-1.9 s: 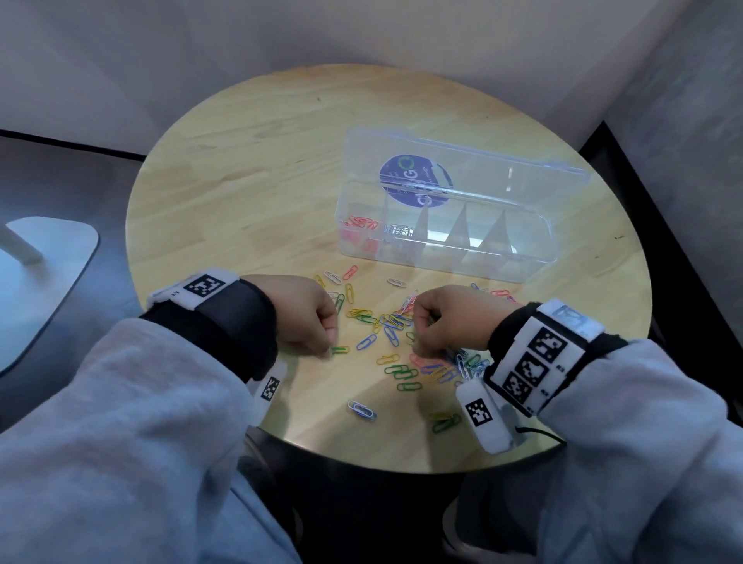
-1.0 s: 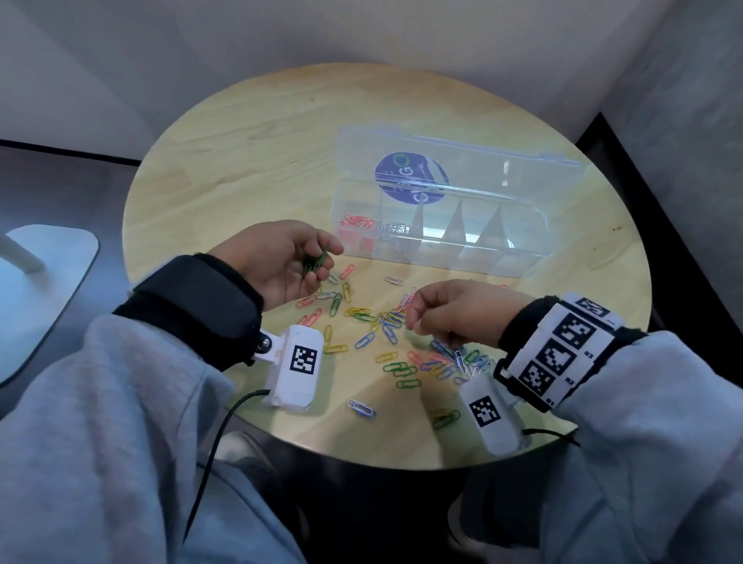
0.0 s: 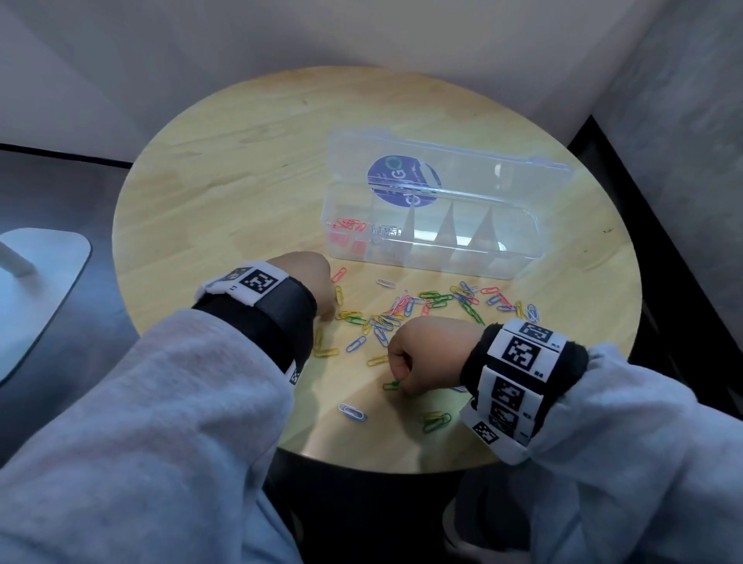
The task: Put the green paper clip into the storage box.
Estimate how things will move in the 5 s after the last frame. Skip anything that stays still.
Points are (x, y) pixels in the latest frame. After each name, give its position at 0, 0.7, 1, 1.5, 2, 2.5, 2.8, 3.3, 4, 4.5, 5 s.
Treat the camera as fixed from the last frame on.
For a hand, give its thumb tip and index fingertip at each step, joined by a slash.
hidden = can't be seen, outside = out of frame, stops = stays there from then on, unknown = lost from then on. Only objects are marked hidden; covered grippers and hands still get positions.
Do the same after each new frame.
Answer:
bunch of green paper clips: hidden (320, 285) (330, 282) hidden hidden hidden hidden hidden (392, 311) (392, 304) (459, 226)
small bunch of green paper clips: (392, 385) (416, 318) (438, 315) (441, 312) (444, 326) hidden hidden hidden (393, 316) hidden hidden
left hand: (331, 313)/(321, 305) (346, 287)/(354, 276) (350, 276)/(367, 286) (351, 319)/(363, 318) (364, 298)/(359, 292) (386, 296)/(381, 298) (409, 351)/(401, 337) (393, 343)/(387, 343) (393, 292)/(390, 292) (378, 267)/(399, 260) (277, 300)/(291, 287)
right hand: (398, 378)/(402, 380) (416, 332)/(427, 318) (423, 311)/(409, 305) (440, 308)/(430, 311) (422, 303)/(439, 316) (432, 324)/(428, 320) (418, 328)/(413, 320) (426, 322)/(433, 317) (399, 325)/(369, 304) (393, 318)/(370, 296) (444, 217)/(445, 211)

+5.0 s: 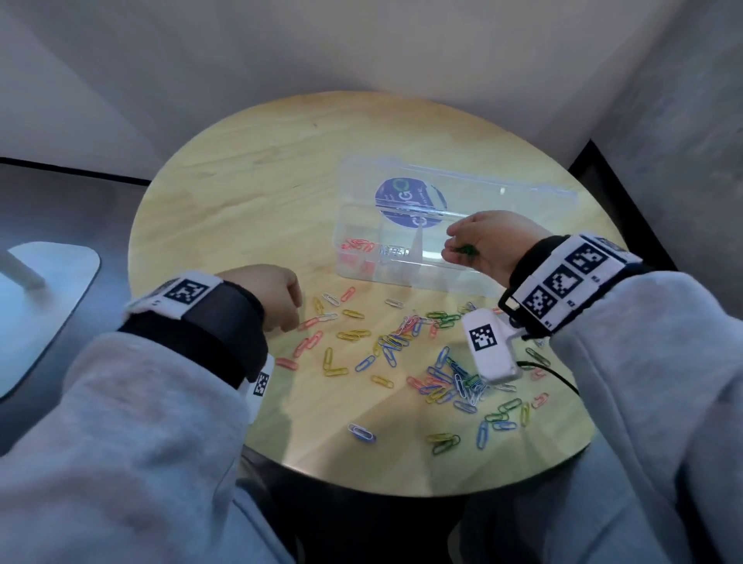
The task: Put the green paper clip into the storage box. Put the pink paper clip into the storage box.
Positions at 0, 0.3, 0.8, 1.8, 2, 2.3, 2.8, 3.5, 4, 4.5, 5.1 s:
bunch of green paper clips: (467, 250) (424, 267) stops
bunch of pink paper clips: (304, 344) (304, 344) hidden hidden (314, 290) (306, 291) hidden hidden hidden hidden (264, 273)
bunch of pink paper clips: hidden hidden hidden hidden hidden hidden (403, 324) hidden hidden (396, 313) (385, 324)
left hand: (288, 319)/(301, 306) (311, 340)/(303, 318) (313, 344)/(303, 342) (314, 295)/(317, 294) (307, 281)/(312, 280) (305, 275)/(306, 277) (288, 314)/(285, 312) (263, 282)/(284, 292) (293, 354)/(287, 339) (288, 355)/(289, 359) (270, 265)/(263, 258)
right hand: (452, 240)/(453, 234) (445, 236)/(439, 229) (420, 313)/(413, 310) (418, 313)/(416, 307) (411, 310)/(406, 314) (403, 332)/(408, 332) (398, 314)/(385, 310) (313, 350)/(311, 334) (325, 363)/(326, 361) (384, 301)/(369, 304) (366, 313)/(340, 290)

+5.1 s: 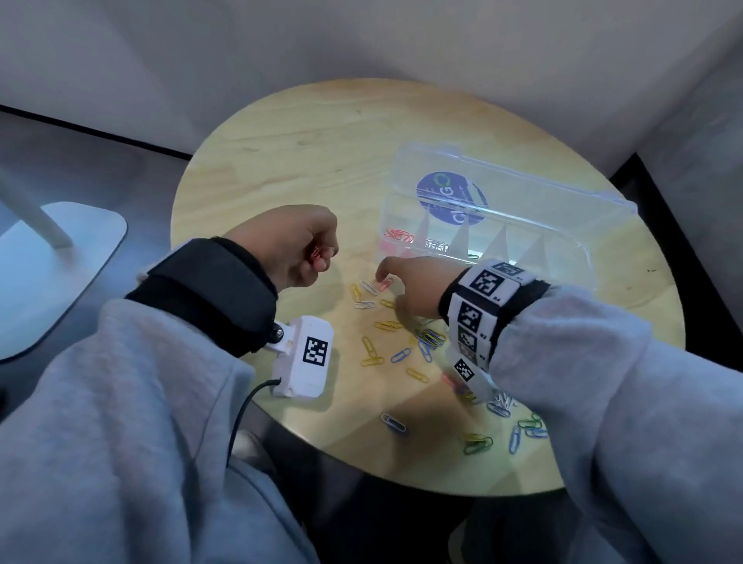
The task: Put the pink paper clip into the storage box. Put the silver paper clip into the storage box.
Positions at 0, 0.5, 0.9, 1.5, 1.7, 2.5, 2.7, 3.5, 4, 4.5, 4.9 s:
bunch of pink paper clips: (316, 254) (325, 253) hidden hidden hidden (399, 243) stops
bunch of pink paper clips: (425, 317) (415, 326) (407, 333) (423, 257) (433, 211) (400, 245) stops
left hand: (322, 246)/(320, 238) (331, 247)/(328, 237) (369, 278)/(364, 270) (377, 240)/(366, 232) (398, 207)/(393, 199) (365, 243)/(378, 243) (370, 279)/(386, 273) (365, 305)/(357, 298) (362, 313)/(350, 306) (374, 308)/(366, 311) (416, 275)/(414, 267)
right hand: (405, 305)/(379, 279) (409, 320)/(420, 317) (399, 323)/(387, 331) (417, 253)/(405, 247) (439, 207)/(430, 190) (432, 297)/(426, 297) (427, 309)/(421, 288) (425, 321)/(435, 315) (434, 323)/(441, 316) (441, 323)/(447, 331) (467, 310)/(475, 311)

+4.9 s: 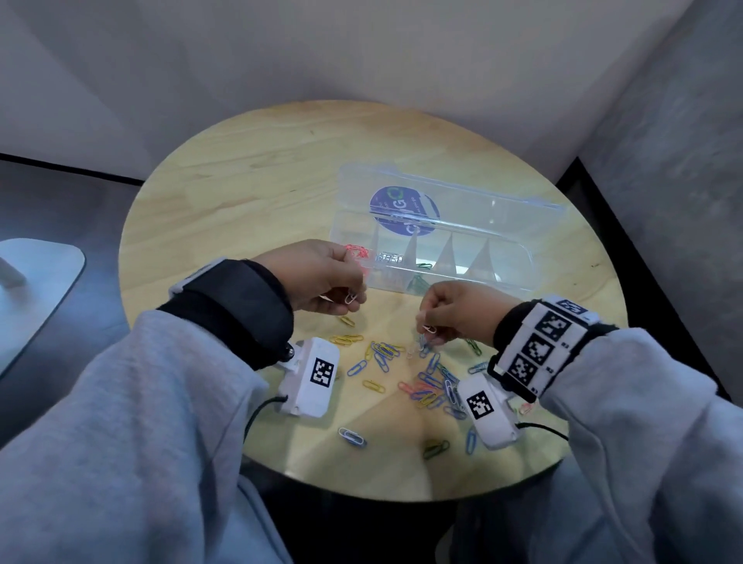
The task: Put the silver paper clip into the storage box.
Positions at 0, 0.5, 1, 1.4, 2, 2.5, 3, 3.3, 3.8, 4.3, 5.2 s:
bunch of silver paper clips: (349, 298) (390, 320) (395, 323) (400, 325) (407, 329) (397, 314) hidden hidden hidden hidden hidden
bunch of silver paper clips: (430, 330) (500, 348) (487, 345) (477, 342) hidden hidden (468, 395) (493, 362) (515, 323) (528, 345) hidden
left hand: (362, 289)/(356, 281) (394, 311)/(417, 310) (421, 341)/(412, 340) (408, 352)/(402, 352) (403, 318)/(413, 322) (422, 313)/(419, 300) (404, 341)/(433, 339) (416, 333)/(435, 335) (412, 352)/(410, 351) (410, 330)/(404, 333) (397, 381)/(375, 401)
right hand: (418, 318)/(424, 318) (464, 330)/(472, 335) (458, 374)/(447, 358) (459, 365)/(476, 358) (486, 392)/(474, 382) (478, 394)/(470, 379) (463, 404)/(459, 398) (471, 384)/(485, 382) (501, 308)/(500, 311) (503, 319)/(519, 337) (450, 386)/(483, 402)

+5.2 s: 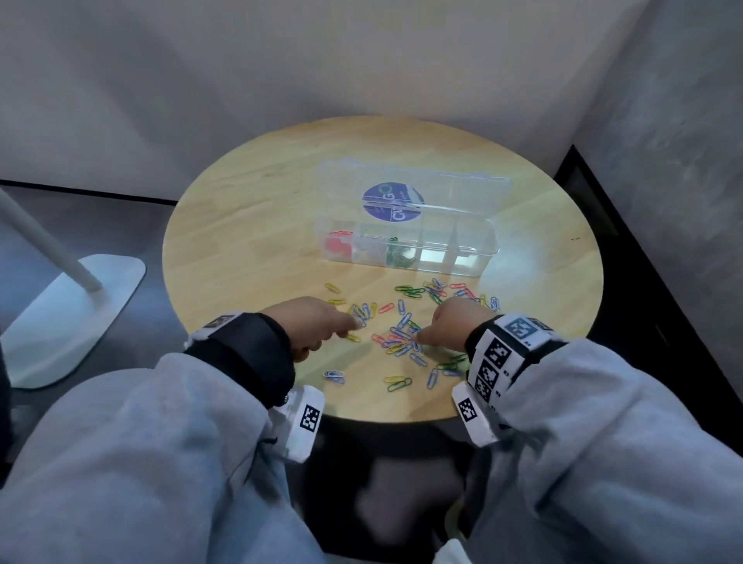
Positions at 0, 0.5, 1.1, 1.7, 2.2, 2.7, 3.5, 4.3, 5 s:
bunch of silver paper clips: hidden hidden hidden (355, 300) hidden hidden (420, 309) hidden hidden
bunch of silver paper clips: hidden hidden (454, 329) (472, 314) (503, 302) hidden hidden (531, 281) hidden
left hand: (360, 323)/(340, 336) (342, 377)/(334, 366) (363, 326)/(359, 327) (361, 290)/(366, 297) (430, 297)/(429, 300) (431, 333)/(439, 335) (431, 304)/(431, 300) (443, 273)/(444, 275) (447, 291)/(440, 288)
right hand: (413, 334)/(441, 346) (434, 342)/(440, 344) (438, 329)/(441, 330) (460, 305)/(463, 306) (492, 288)/(475, 286) (508, 294)/(524, 298) (500, 311)/(505, 313) (517, 272)/(512, 265) (490, 299)/(495, 302)

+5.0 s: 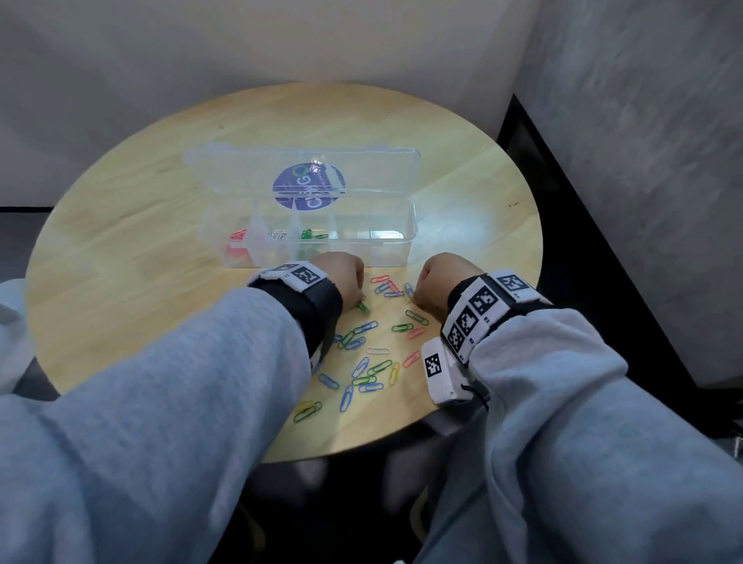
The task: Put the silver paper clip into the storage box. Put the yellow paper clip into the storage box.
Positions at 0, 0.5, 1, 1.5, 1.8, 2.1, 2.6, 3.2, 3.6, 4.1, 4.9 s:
bunch of silver paper clips: hidden hidden (277, 295) (256, 298) (227, 270) (188, 243) (237, 220) (263, 238) stops
bunch of silver paper clips: hidden hidden (417, 313) (404, 307) (395, 303) (386, 298) (298, 220) (264, 239) stops
yellow paper clip: hidden hidden hidden hidden hidden hidden hidden hidden (292, 364) (292, 364) (301, 320)
left hand: (365, 289)/(358, 285) (353, 295)/(349, 295) (298, 277)/(294, 280) (270, 281)/(266, 280) (233, 249)/(251, 238) (182, 240)/(196, 210) (233, 224)/(240, 196) (227, 200)/(239, 177) (257, 299)/(264, 288) (240, 329)/(271, 315) (249, 340)/(243, 336)
right hand: (415, 291)/(424, 292) (404, 298)/(424, 294) (393, 311)/(384, 314) (371, 351)/(371, 343) (380, 348)/(378, 352) (360, 296)/(363, 291) (280, 204)/(264, 204) (295, 206)/(272, 202) (324, 280)/(315, 281) (317, 356)/(308, 351) (313, 353)/(304, 358)

